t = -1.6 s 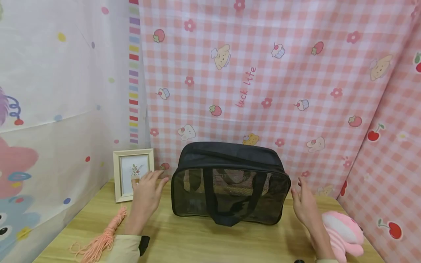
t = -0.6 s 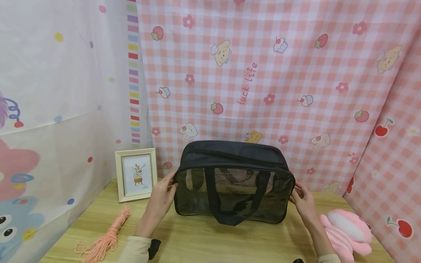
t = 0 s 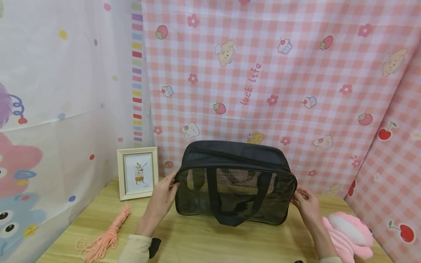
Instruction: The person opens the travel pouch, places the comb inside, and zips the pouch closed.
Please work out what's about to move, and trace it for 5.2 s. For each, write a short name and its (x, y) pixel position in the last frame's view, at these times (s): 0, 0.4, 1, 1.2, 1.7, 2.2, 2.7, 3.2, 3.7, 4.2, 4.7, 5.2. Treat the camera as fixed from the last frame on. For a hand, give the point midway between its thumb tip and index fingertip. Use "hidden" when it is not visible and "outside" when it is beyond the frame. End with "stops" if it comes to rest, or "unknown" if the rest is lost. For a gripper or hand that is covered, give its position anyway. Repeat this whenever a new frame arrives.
right hand: (288, 186) (290, 184) (291, 182) (291, 180) (295, 174) (293, 168) (292, 162) (290, 160) (287, 158) (286, 157) (282, 155) (281, 156)

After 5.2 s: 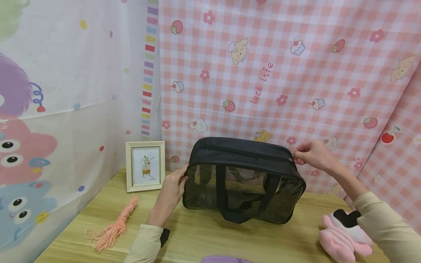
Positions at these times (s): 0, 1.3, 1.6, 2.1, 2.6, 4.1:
right hand: (289, 155) (275, 147) (275, 147) (268, 144) (264, 143) (249, 140)

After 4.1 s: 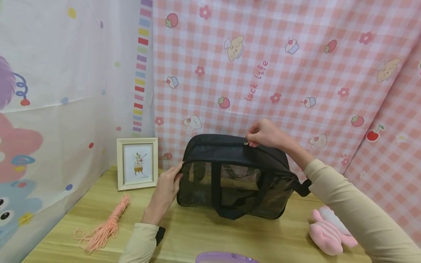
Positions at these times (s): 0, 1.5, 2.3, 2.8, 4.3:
right hand: (244, 137) (229, 136) (220, 135) (216, 135) (204, 135)

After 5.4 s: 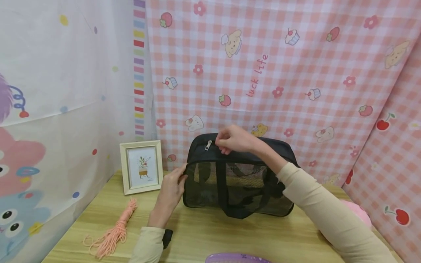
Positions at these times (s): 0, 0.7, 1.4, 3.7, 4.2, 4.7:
right hand: (215, 143) (228, 150) (249, 189) (259, 250) unknown

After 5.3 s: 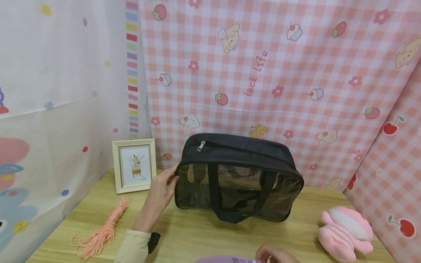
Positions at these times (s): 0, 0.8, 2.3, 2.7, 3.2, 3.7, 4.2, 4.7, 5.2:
purple comb: (232, 260) (235, 249) (272, 179) (277, 171) (286, 164) (293, 160) (294, 158) (292, 158) (289, 159)
right hand: (256, 257) (263, 241) (305, 190) (308, 182) (316, 172) (318, 165) (318, 160) (315, 156) (308, 152)

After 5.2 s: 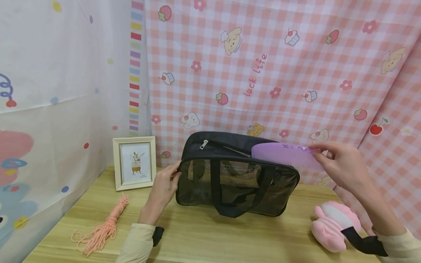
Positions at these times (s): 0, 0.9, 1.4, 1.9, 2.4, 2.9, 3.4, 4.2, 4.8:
purple comb: (288, 155) (281, 153) (276, 151) (272, 151) (271, 152) (267, 154) (265, 156) (261, 161) (253, 183)
right hand: (304, 149) (292, 142) (288, 138) (279, 135) (277, 137) (272, 139) (268, 141) (265, 146) (269, 144)

